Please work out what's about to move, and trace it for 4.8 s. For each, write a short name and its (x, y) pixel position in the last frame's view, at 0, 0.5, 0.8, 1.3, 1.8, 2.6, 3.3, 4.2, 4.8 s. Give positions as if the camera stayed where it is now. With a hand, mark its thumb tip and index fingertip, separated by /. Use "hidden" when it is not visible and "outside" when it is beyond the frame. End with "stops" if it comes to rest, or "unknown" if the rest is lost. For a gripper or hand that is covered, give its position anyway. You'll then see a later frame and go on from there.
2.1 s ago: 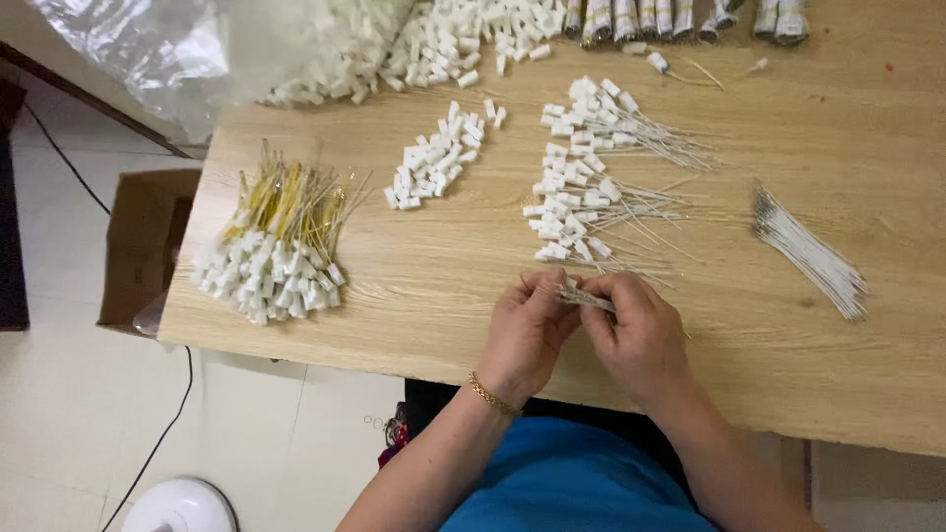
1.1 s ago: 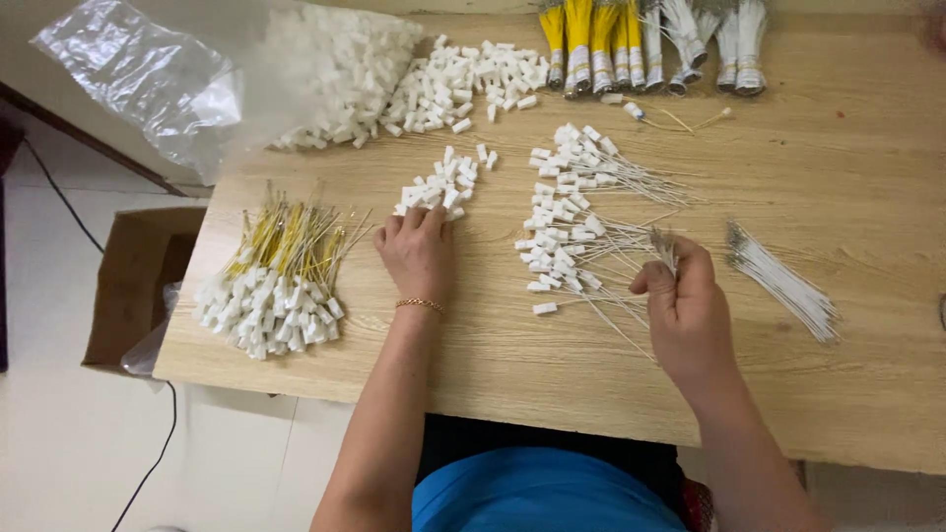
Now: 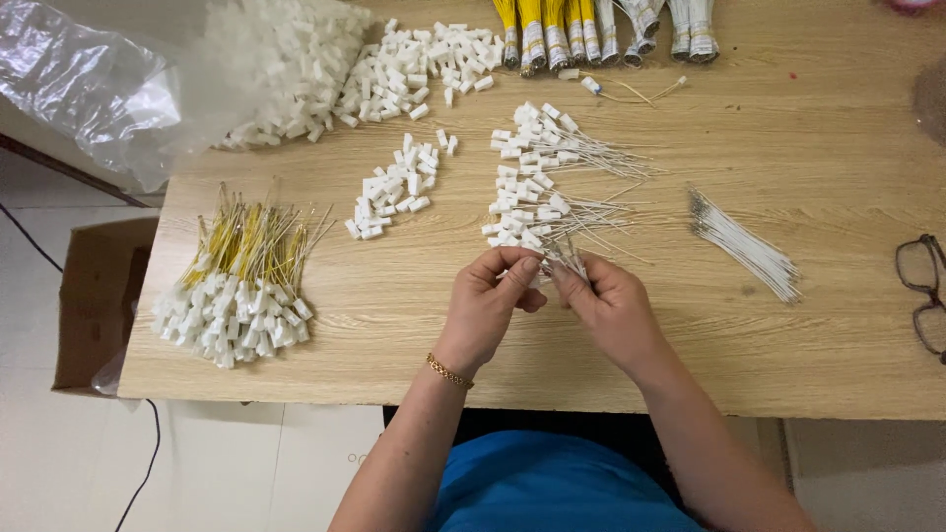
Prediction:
small bunch of white wires: (573, 266) (580, 260) (600, 255) (593, 283) (579, 278) (565, 279) (613, 231) (599, 250) (593, 265)
left hand: (531, 262)/(536, 258) (533, 260)/(540, 265) (536, 260)/(541, 268) (509, 248)/(528, 250) (511, 246)/(531, 251) (530, 249)/(533, 259) (443, 227)/(440, 225) (547, 254)/(552, 250) (521, 234)/(532, 240)
right hand: (556, 264)/(560, 294) (566, 260)/(564, 293) (583, 256)/(572, 278) (565, 271)/(567, 278) (560, 277)/(568, 279) (559, 281)/(563, 276) (605, 236)/(605, 232) (590, 253)/(585, 257) (573, 262)/(577, 273)

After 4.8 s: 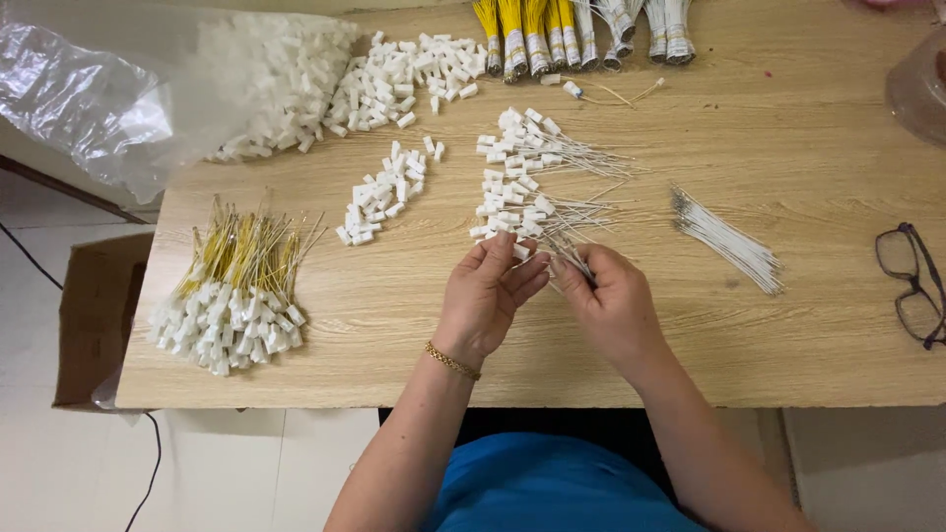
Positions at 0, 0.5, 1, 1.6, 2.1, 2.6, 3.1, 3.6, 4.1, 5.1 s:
small bunch of white wires: (575, 262) (572, 262) (564, 256) (583, 226) (599, 230) (582, 261) (575, 274) (577, 272) (581, 274) (569, 274)
left hand: (505, 235)/(517, 240) (515, 238)/(522, 250) (524, 240)/(527, 253) (367, 233)/(348, 211) (393, 246)/(391, 236) (510, 264)/(511, 242) (525, 265)/(529, 238) (540, 284)/(532, 244) (531, 282)/(523, 243) (538, 279)/(532, 246)
right hand: (555, 259)/(560, 270) (554, 260)/(562, 270) (551, 260)/(555, 268) (574, 234)/(571, 240) (586, 233)/(586, 235) (550, 265)/(556, 263) (546, 271)/(546, 273) (557, 276)/(560, 274) stops

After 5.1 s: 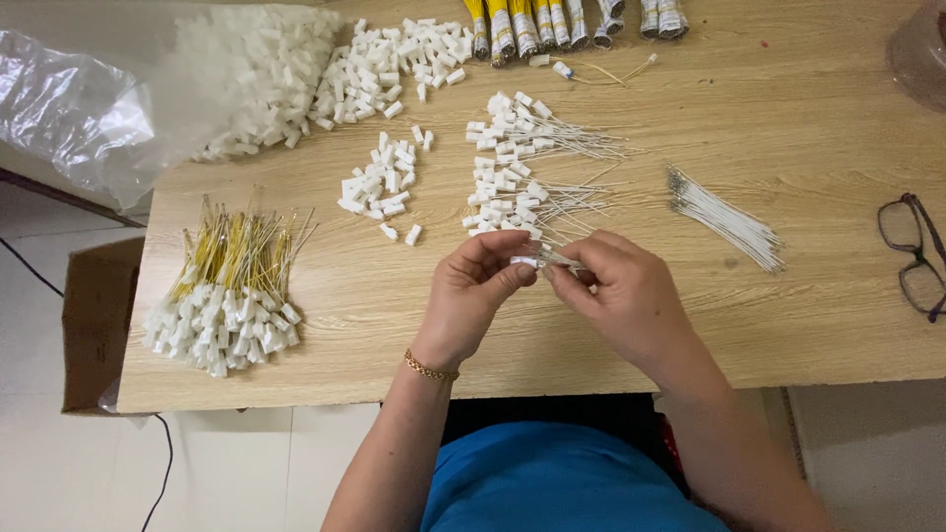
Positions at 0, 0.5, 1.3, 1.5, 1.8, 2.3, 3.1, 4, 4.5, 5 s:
small bunch of white wires: (562, 260) (560, 261) (552, 262) (549, 261) (544, 261) (553, 260) (609, 201) (569, 245) (574, 236) (582, 243)
white plastic connector: (412, 235) (412, 235) (412, 235) (412, 235) (412, 235) (412, 235) (412, 235) (521, 241) (524, 245) (526, 249)
left hand: (532, 266)/(525, 233) (533, 266)/(526, 237) (533, 264)/(531, 238) (537, 269)/(533, 244) (528, 259)/(524, 234) (536, 264)/(530, 237) (512, 244)/(510, 216) (523, 249)/(519, 233) (531, 244)/(530, 240) (523, 251)/(522, 234)
right hand: (552, 270)/(556, 265) (546, 269)/(552, 261) (546, 272)/(550, 265) (548, 267)/(552, 268) (541, 270)/(546, 267) (553, 265)/(552, 266) (600, 211)/(596, 216) (563, 246)/(553, 258) (565, 238)/(556, 249) (557, 254)/(557, 242)

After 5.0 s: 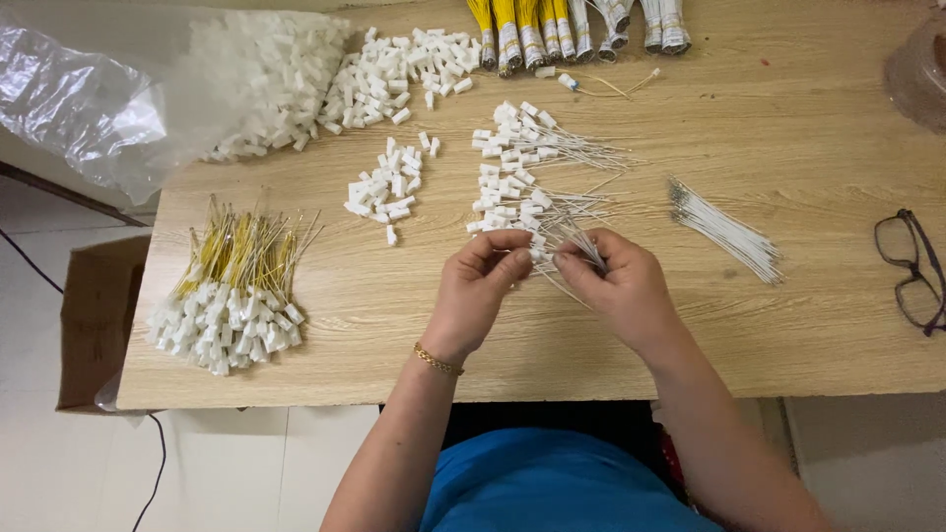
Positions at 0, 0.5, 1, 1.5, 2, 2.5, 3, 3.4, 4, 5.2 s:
small bunch of white wires: (587, 250) (574, 259) (569, 263) (577, 257) (576, 263) (572, 260) (571, 259) (567, 258) (632, 205) (568, 238)
white plastic connector: (390, 235) (390, 235) (390, 235) (390, 235) (390, 235) (390, 235) (390, 235) (390, 235) (390, 235) (467, 242)
left hand: (529, 257)/(527, 240) (527, 263)/(524, 242) (539, 262)/(537, 241) (541, 264)/(536, 245) (529, 262)/(526, 241) (535, 267)/(530, 246) (535, 263)/(531, 245) (538, 263)/(534, 246) (515, 257)/(510, 240) (479, 255)/(474, 246)
right hand: (562, 260)/(562, 249) (556, 270)/(564, 268) (555, 272)/(561, 266) (560, 264)/(566, 260) (564, 270)/(573, 264) (561, 269)/(569, 264) (559, 266)/(560, 269) (561, 264)/(562, 262) (616, 213)/(604, 213) (544, 245)/(545, 241)

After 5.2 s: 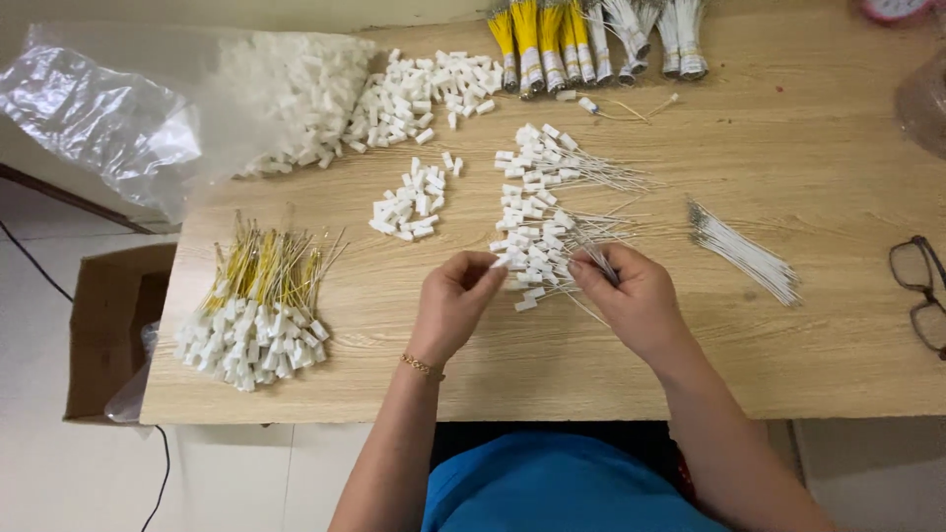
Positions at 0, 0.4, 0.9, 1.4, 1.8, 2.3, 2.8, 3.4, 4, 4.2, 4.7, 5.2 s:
small bunch of white wires: (599, 260) (595, 269) (586, 277) (597, 272) (580, 281) (579, 255) (594, 264) (446, 278) (346, 292) (347, 294) (361, 298) (378, 296)
bundle of yellow wires with white connectors: (257, 307) (257, 307) (257, 307) (257, 307) (257, 307) (257, 307) (263, 307) (272, 310) (279, 308) stops
white plastic connector: (500, 263) (529, 269) (539, 274) (551, 267) (554, 273) hidden hidden hidden hidden hidden hidden hidden
left hand: (507, 274)/(501, 265) (523, 273)/(524, 264) (525, 272)/(533, 260) (533, 264)/(541, 259) (541, 270)/(544, 265) (415, 242)/(340, 197) (333, 307)/(229, 262) (266, 250)/(225, 284) (329, 296)/(256, 277) (336, 296)/(276, 275) stops
right hand: (575, 267)/(575, 263) (571, 271)/(569, 268) (564, 285)/(568, 279) (587, 275)/(584, 271) (574, 282)/(570, 280) (582, 260)/(571, 251) (595, 269)/(585, 262) (443, 293)/(430, 288) (320, 297)/(319, 289) (330, 304)/(313, 290) (338, 304)/(348, 270) (359, 301)/(360, 271)

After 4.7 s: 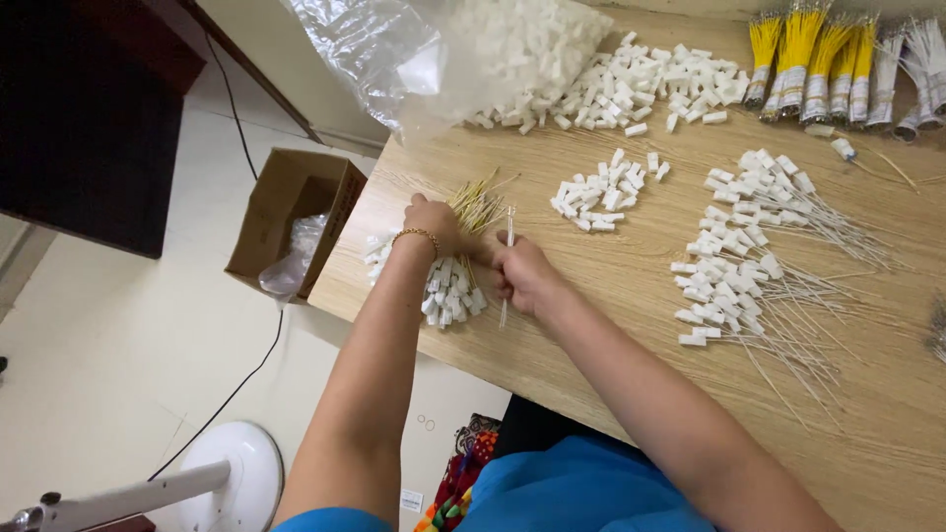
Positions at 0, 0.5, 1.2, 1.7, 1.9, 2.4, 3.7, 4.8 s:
small bunch of white wires: (508, 266) (526, 271) (533, 275) (538, 273) (531, 265) (516, 211) outside (933, 318)
bundle of yellow wires with white connectors: (440, 254) (441, 253) (433, 255) (433, 252) (445, 228) (482, 229) hidden hidden
left hand: (489, 249)/(440, 218) (495, 253)/(442, 217) (461, 224)/(453, 221) (456, 235)/(448, 219) (444, 218)/(455, 188) (483, 213)/(493, 174) unknown
right hand: (491, 264)/(503, 236) (511, 269)/(515, 240) (510, 262)/(516, 241) (519, 261)/(519, 244) (506, 237)/(503, 232) (487, 218)/(494, 220) outside outside/(944, 283)

